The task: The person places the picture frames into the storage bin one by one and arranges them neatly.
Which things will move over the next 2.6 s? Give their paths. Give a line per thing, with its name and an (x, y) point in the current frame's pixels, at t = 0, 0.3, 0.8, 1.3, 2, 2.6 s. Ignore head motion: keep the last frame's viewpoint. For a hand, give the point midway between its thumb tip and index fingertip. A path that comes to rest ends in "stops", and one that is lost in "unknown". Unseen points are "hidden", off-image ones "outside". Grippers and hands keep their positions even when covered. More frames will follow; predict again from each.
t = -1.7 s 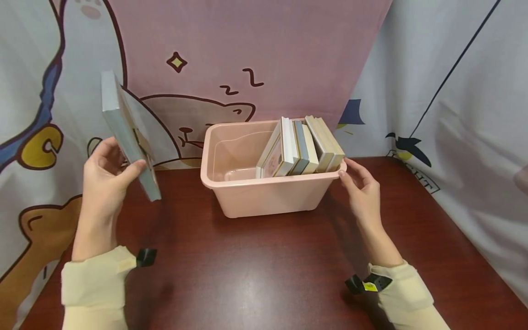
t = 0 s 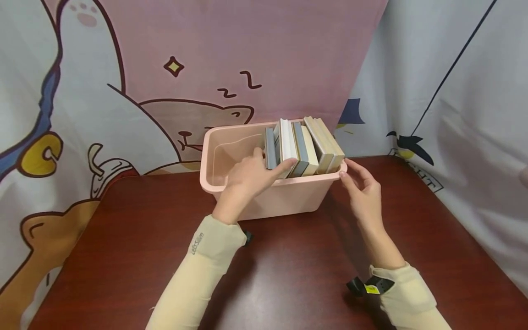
blue-gray picture frame: (270, 151) (255, 150) (235, 153) (236, 150) (209, 138) (244, 150)
white picture frame: (285, 148) (266, 148) (248, 152) (249, 151) (225, 153) (255, 150)
left hand: (281, 158) (262, 149) (242, 150) (247, 148) (218, 142) (259, 153)

